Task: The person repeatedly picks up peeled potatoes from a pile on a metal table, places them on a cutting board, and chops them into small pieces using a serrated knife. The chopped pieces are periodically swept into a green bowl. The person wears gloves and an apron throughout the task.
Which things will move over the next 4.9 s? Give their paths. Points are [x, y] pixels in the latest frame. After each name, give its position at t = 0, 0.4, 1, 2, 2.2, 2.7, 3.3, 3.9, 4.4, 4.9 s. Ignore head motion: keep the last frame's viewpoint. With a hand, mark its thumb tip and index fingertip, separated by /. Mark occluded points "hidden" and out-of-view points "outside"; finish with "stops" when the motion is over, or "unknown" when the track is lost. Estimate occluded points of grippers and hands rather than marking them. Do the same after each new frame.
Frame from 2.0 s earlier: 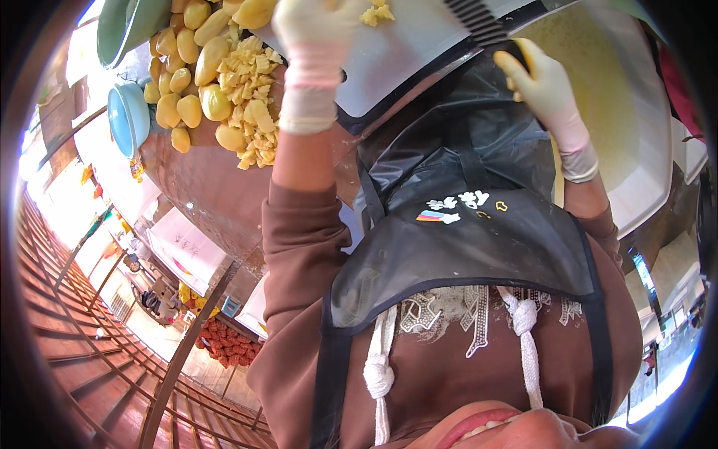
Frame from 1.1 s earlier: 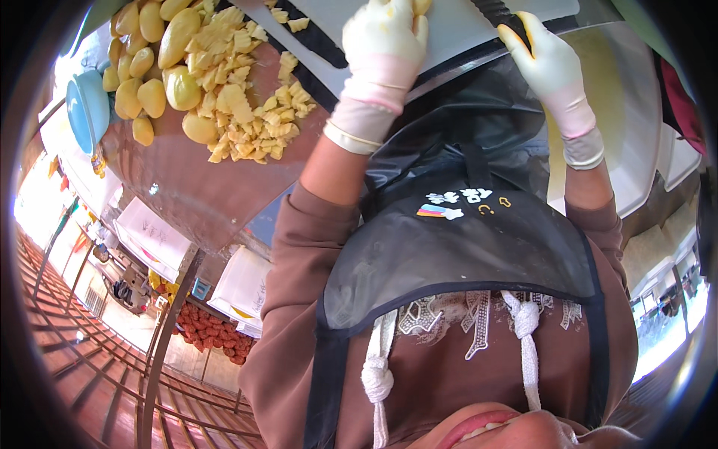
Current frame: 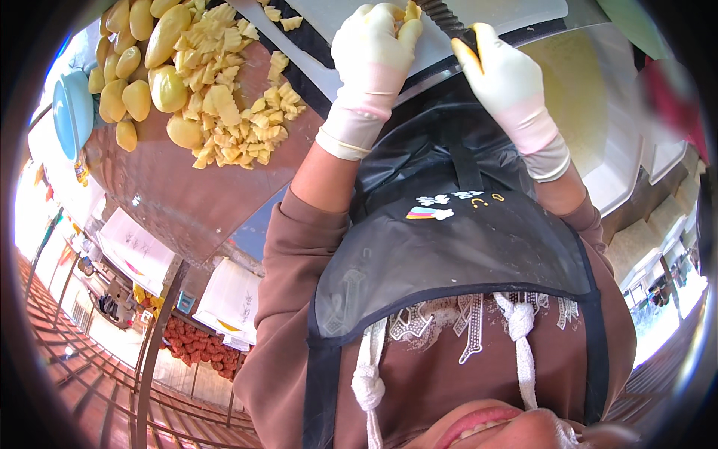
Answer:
black crinkle-cut knife: [451, 24] [450, 18] [433, 28] [515, 27] [528, 37] [511, 29] [535, 49] [579, 91] [543, 26] [508, 3]
small potato chunk: [408, 13] [407, 9] [378, 16] hidden hidden hidden hidden hidden hidden hidden
left hand: [418, 24]/[402, 25] [412, 19]/[400, 19] [393, 31]/[382, 27] outside outside outside [513, 27]/[501, 17] outside outside outside
right hand: [455, 43]/[475, 37] [455, 35]/[472, 27] [444, 42]/[462, 39] [522, 61]/[532, 59] [537, 77]/[544, 78] [526, 64]/[538, 62] [551, 90]/[559, 81] [578, 129]/[581, 125] [549, 48]/[538, 53] [501, 26]/[502, 39]

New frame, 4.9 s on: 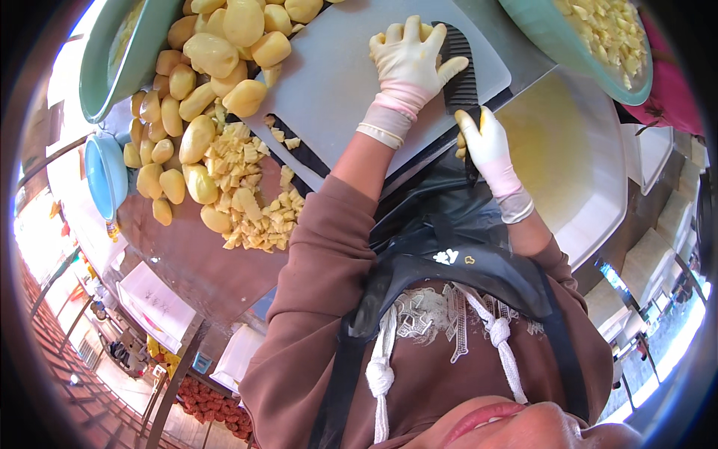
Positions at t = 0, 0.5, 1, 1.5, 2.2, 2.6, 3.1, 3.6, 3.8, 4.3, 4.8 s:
black crinkle-cut knife: [461, 88] [426, 74] [397, 32] [408, 63] [420, 101] [592, 42] outside outside outside [477, 105] [402, 108]
large peeled potato: [200, 184] [200, 184] [200, 184] [200, 184] [200, 184] [200, 184] [200, 184] [200, 184] [200, 184] [238, 151] [301, 109]
bunch of chopped potato pieces: [430, 39] [419, 58] [400, 24] hidden hidden hidden hidden hidden hidden hidden hidden
left hand: [460, 63]/[439, 36] [419, 49]/[408, 30] [379, 3]/outside outside [394, 48]/[376, 54] outside [377, 125]/[367, 114] [234, 167]/[222, 164] [198, 196]/[186, 200] [208, 151]/[186, 148] [287, 127]/[305, 101]
right hand: [456, 113]/[460, 122] [417, 111]/[432, 116] [398, 84]/[411, 84] unknown

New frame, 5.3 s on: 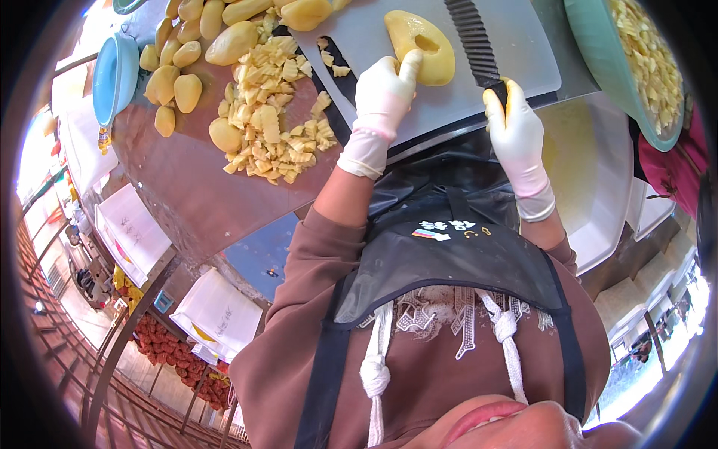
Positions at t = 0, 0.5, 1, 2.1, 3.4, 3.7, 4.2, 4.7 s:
black crinkle-cut knife: [480, 56] [434, 51] [437, 51] [463, 49] [477, 66] [470, 57] [471, 62] [497, 41]
large peeled potato: [421, 48] [423, 49] [422, 39] [391, 40] [454, 44] [452, 39] [448, 45] [449, 52]
left hand: [415, 56]/[407, 83] [409, 60]/[402, 75] [462, 60]/[383, 15] [353, 11]/outside [475, 61]/[463, 24] [490, 77]/[489, 50] [458, 63]/[419, 34] [431, 67]/[446, 40]
right hand: [484, 94]/[495, 83] [448, 99]/[466, 98] [451, 105]/[467, 107] [478, 82]/[484, 74] [483, 109]/[498, 112] [477, 114]/[490, 114] [476, 99]/[489, 99] [513, 74]/[524, 70]

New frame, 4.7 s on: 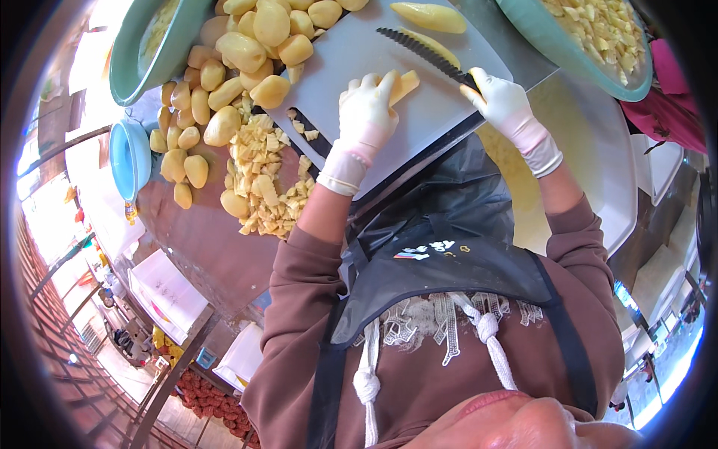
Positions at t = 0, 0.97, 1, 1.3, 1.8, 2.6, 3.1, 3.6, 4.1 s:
black crinkle-cut knife: [440, 62] [414, 66] [412, 68] [407, 66] [396, 80] [388, 76] [385, 84] [386, 84] [378, 94]
large peeled potato: [401, 89] [400, 102] [400, 101] [403, 100] [391, 103] [388, 107] stops
left hand: [389, 108]/[394, 79] [405, 124]/[385, 101] [406, 124]/[385, 102] [401, 122]/[388, 97] [386, 122]/[375, 105] [384, 122]/[375, 98] [388, 119]/[375, 105] [397, 119]/[380, 109] [383, 119]/[370, 111]
right hand: [463, 88]/[474, 79] [432, 96]/[448, 90] [432, 99]/[448, 94] [426, 93]/[444, 90] [423, 100]/[437, 92] [418, 106]/[438, 100] [413, 101]/[428, 90] [405, 110]/[425, 105] [410, 113]/[423, 102]

